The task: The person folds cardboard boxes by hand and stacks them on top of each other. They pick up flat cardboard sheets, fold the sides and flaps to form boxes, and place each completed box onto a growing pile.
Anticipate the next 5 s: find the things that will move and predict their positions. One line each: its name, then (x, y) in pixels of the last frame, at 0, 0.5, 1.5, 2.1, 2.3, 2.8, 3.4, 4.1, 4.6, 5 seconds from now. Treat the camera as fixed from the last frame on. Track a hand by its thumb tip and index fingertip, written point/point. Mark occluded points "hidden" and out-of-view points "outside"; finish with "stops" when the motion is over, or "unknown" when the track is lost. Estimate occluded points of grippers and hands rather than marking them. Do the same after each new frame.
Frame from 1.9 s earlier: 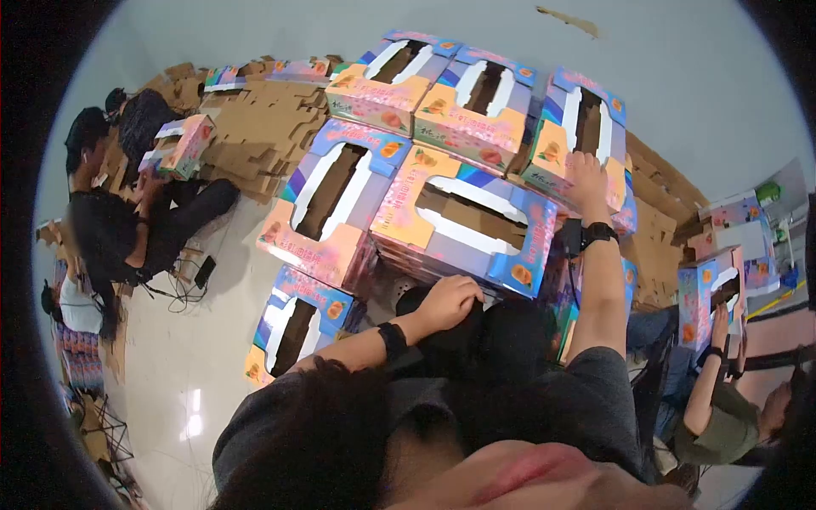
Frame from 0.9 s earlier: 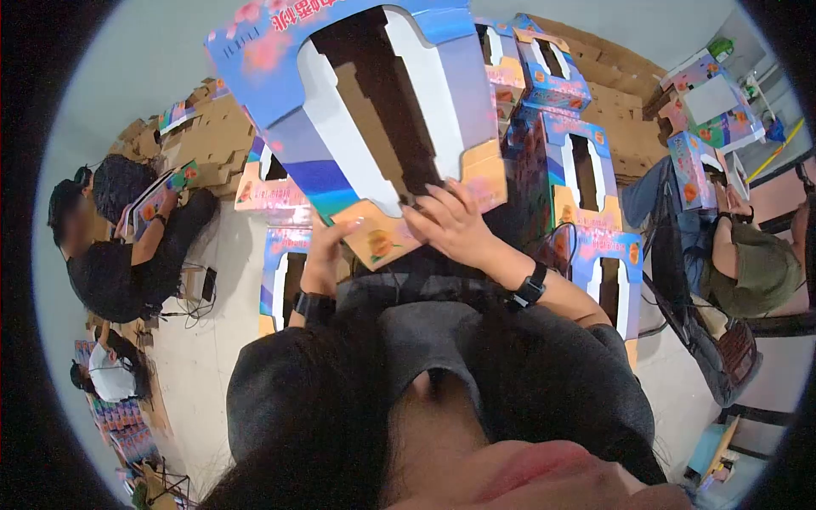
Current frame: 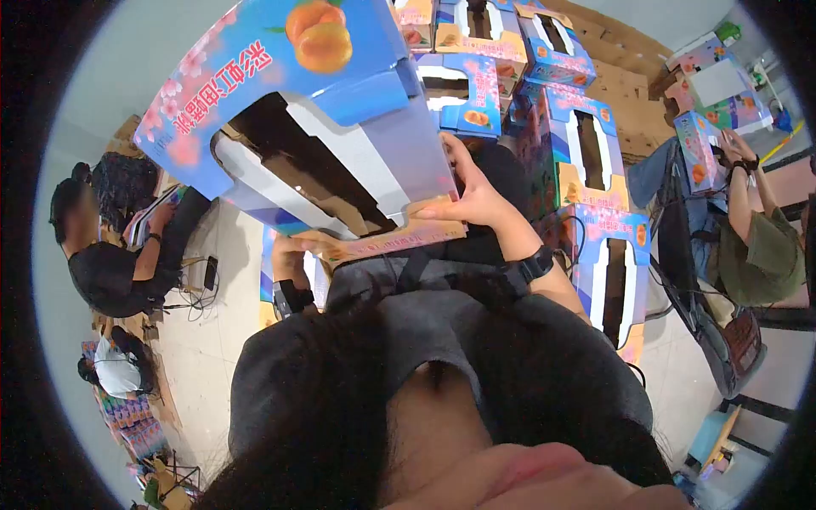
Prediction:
colorful peach-print cardboard box: (306, 134) (324, 129) (399, 103) (615, 97) (611, 126) (597, 130) (597, 140) stops
left hand: (303, 237)/(302, 200) (303, 234)/(319, 219) (368, 210)/(368, 188) (597, 149)/(564, 114) (597, 184)/(571, 146) (586, 183)/(555, 154) (585, 194)/(555, 166) (589, 194)/(557, 189) (557, 161)/(558, 144) (368, 109)/(376, 95)
right hand: (424, 217)/(436, 133) (431, 217)/(446, 149) (504, 179)/(502, 151) (678, 170)/(663, 166) (669, 179)/(657, 179) (650, 172)/(639, 171) (626, 174)/(639, 188) (625, 182)/(650, 189) (583, 155)/(607, 128) (488, 139)/(507, 95)

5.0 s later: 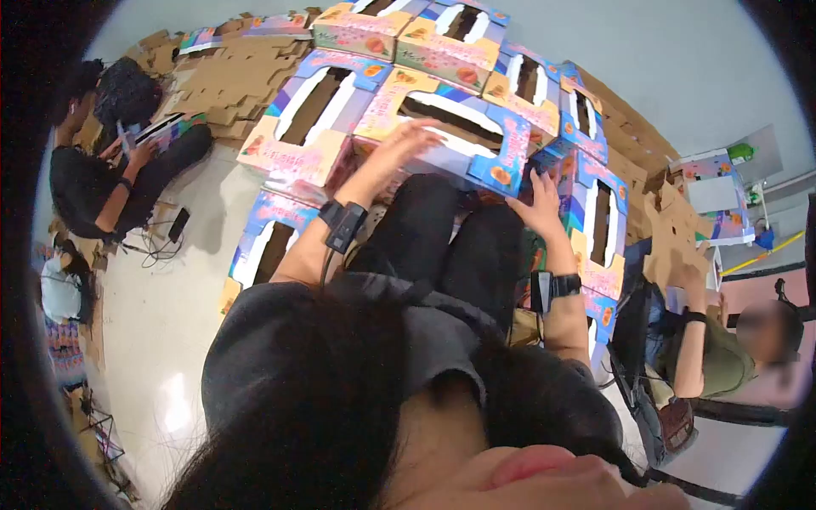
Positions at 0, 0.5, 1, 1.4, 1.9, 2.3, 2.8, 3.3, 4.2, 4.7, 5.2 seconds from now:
left hand: (425, 137)/(434, 125) (344, 146)/(342, 126) (340, 151)/(331, 127) (350, 162)/(332, 126) (412, 144)/(405, 112) (424, 138)/(414, 111) (428, 149)/(414, 109) (428, 151)/(417, 117) (254, 146)/(218, 159) (276, 158)/(270, 170) (249, 168)/(239, 178)
right hand: (510, 200)/(539, 166) (484, 173)/(509, 155) (459, 188)/(475, 153) (461, 193)/(474, 153) (462, 194)/(477, 152) (464, 194)/(478, 153) (472, 179)/(475, 154) (445, 153)/(462, 137) (344, 144)/(344, 149) (343, 167)/(338, 178) (359, 150)/(338, 164)

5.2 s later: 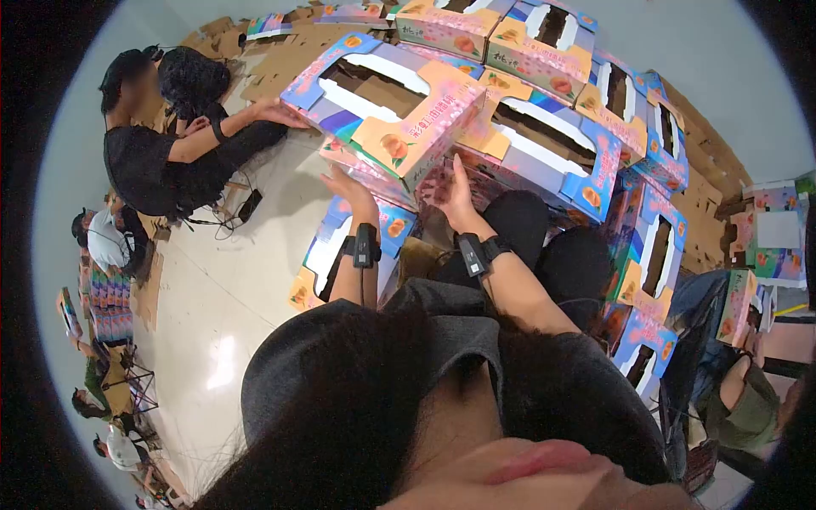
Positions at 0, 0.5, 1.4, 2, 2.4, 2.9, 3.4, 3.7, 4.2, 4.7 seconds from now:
colorful peach-print cardboard box: (383, 108) (387, 103) (402, 104) (440, 89) (555, 154) (572, 162) (646, 178) (719, 243) (687, 259) (676, 242)
left hand: (334, 166)/(321, 173) (379, 149)/(347, 146) (364, 140)/(392, 129) (342, 194)/(394, 201) (464, 239)/(455, 191) (484, 258)/(468, 189) (543, 255)/(543, 207) (639, 264)/(650, 245) (658, 264)/(653, 268) (657, 289)/(642, 259)
right hand: (454, 159)/(430, 169) (423, 136)/(423, 137) (425, 139)/(441, 128) (664, 279)/(643, 206) (593, 268)/(601, 225) (590, 260)/(589, 235) (663, 293)/(663, 277) (714, 372)/(714, 345) (711, 330)/(704, 321) (705, 302)/(695, 295)

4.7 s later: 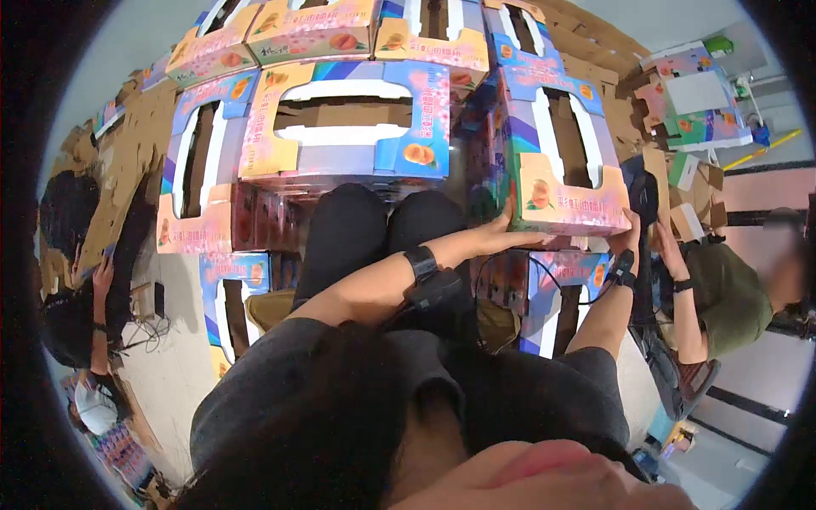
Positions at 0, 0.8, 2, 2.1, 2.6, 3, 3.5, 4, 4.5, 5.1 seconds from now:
colorful peach-print cardboard box: (312, 23) (312, 23) (312, 23) (312, 23) (312, 23) (312, 23) (312, 23) (312, 23) outside outside
left hand: (543, 237)/(517, 196) (542, 222)/(523, 219) (541, 245)/(507, 212) (538, 231)/(506, 201) (409, 246)/(402, 168) (211, 206)/(181, 190) (226, 195)/(197, 182) (221, 201)/(193, 188) stops
right hand: (628, 209)/(612, 204) (593, 208)/(594, 222) (577, 210)/(608, 200) (565, 202)/(598, 179) (445, 234)/(454, 179) (380, 233)/(366, 191) (367, 209)/(358, 180) (313, 69)/(314, 35) (294, 43)/(298, 4) (331, 74)/(318, 32)

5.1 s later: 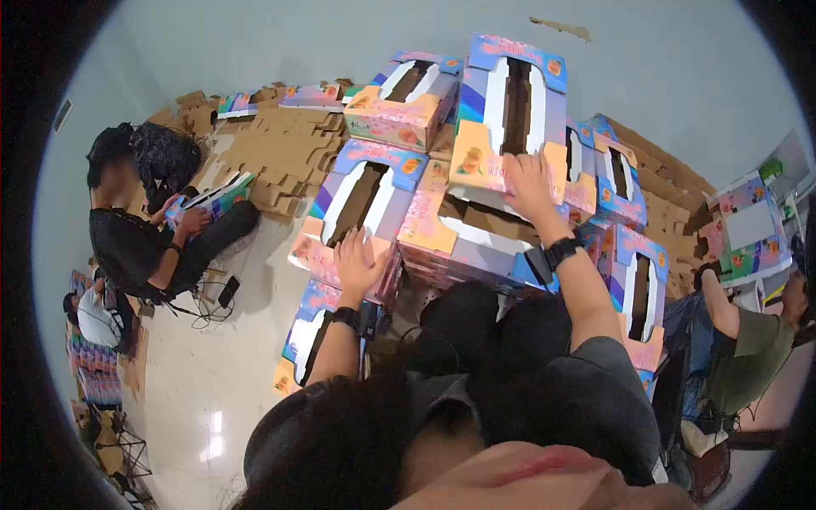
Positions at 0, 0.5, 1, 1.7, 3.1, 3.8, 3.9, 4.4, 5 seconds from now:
colorful peach-print cardboard box: (510, 121) (527, 289) (514, 351) (519, 331) (558, 360) (533, 470) (499, 486) (402, 382) (410, 379)
left hand: (385, 253)/(361, 230) (480, 335)/(417, 271) (466, 374)/(446, 320) (466, 377)/(450, 320) (448, 404)/(413, 290) (436, 382)/(426, 291) (380, 359)/(387, 294) (268, 336)/(280, 287) (257, 342)/(265, 291)
right hand: (503, 193)/(507, 160) (528, 328)/(523, 315) (507, 367)/(508, 352) (568, 320)/(566, 295) (650, 335)/(648, 288) (631, 348)/(650, 277) (613, 369)/(628, 290) (504, 389)/(507, 332) (464, 393)/(461, 363)

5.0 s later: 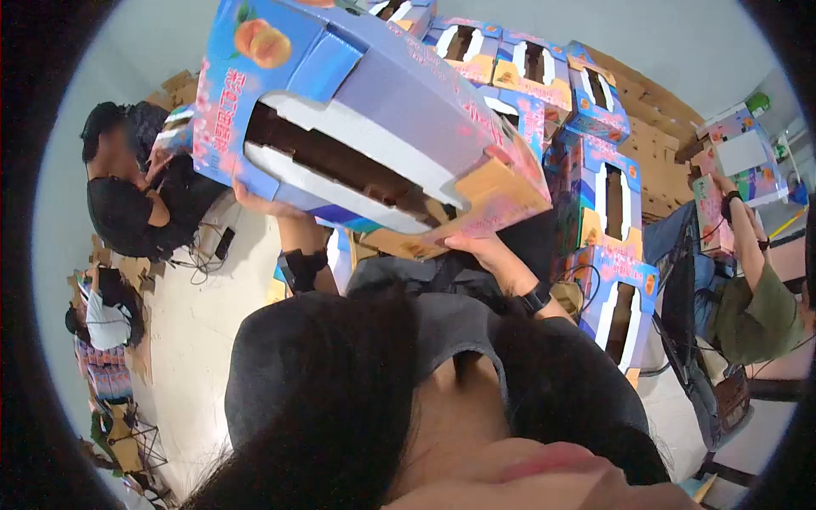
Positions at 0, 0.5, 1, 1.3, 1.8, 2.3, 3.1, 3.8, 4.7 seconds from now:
colorful peach-print cardboard box: (363, 134) (451, 117) (579, 153) (612, 159) (652, 167) (631, 169) (626, 182) (624, 183) (617, 181)
left hand: (233, 180)/(247, 135) (300, 122)/(323, 92) (484, 91)/(491, 80) (562, 125)/(545, 104) (614, 234)/(612, 204) (610, 200)/(601, 193) (616, 215)/(604, 221) (615, 218)/(605, 226) (482, 132)/(514, 138)
right hand: (446, 243)/(441, 218) (584, 226)/(597, 173) (654, 231)/(643, 216) (671, 252)/(660, 235) (693, 246)/(683, 234) (671, 226)/(663, 224) (645, 232)/(656, 248) (645, 237)/(653, 249) (562, 189)/(574, 168)

